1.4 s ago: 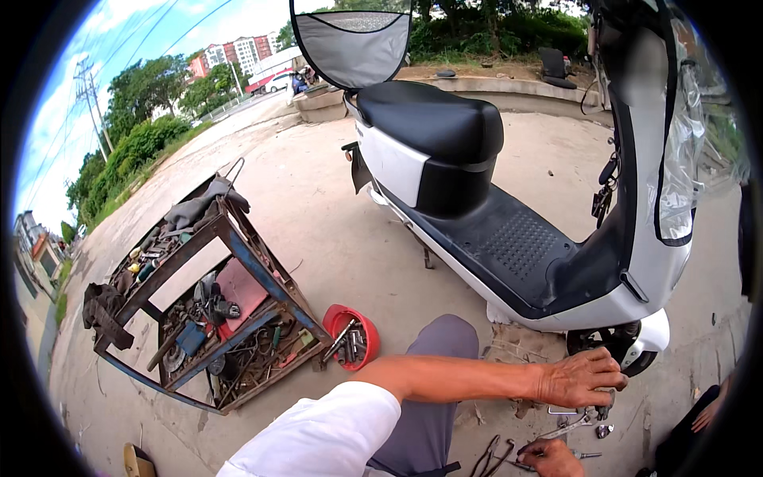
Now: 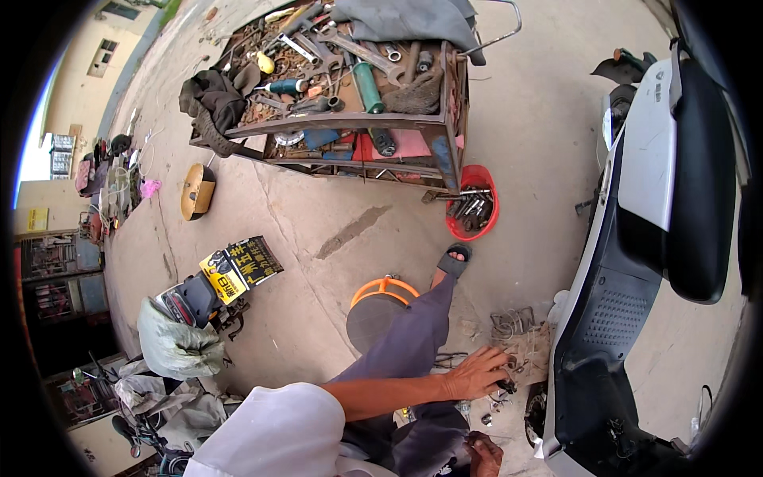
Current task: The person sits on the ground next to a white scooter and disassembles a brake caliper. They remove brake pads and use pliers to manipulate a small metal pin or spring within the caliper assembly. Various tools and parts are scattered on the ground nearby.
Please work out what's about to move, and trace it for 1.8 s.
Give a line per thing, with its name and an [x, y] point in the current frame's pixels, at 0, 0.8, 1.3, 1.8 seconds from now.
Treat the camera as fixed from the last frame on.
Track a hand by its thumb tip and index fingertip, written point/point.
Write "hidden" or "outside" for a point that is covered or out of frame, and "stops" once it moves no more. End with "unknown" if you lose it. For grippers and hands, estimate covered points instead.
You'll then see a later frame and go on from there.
small dark brake pad: [473, 442] [212, 195] [123, 187] [106, 167]
left hand: [496, 388]/[504, 377] [189, 284]/[185, 289] [119, 207]/[132, 203] [96, 275]/[104, 228]
right hand: [476, 446]/[475, 438] [207, 217]/[218, 209] [119, 186]/[127, 181] [102, 159]/[107, 161]

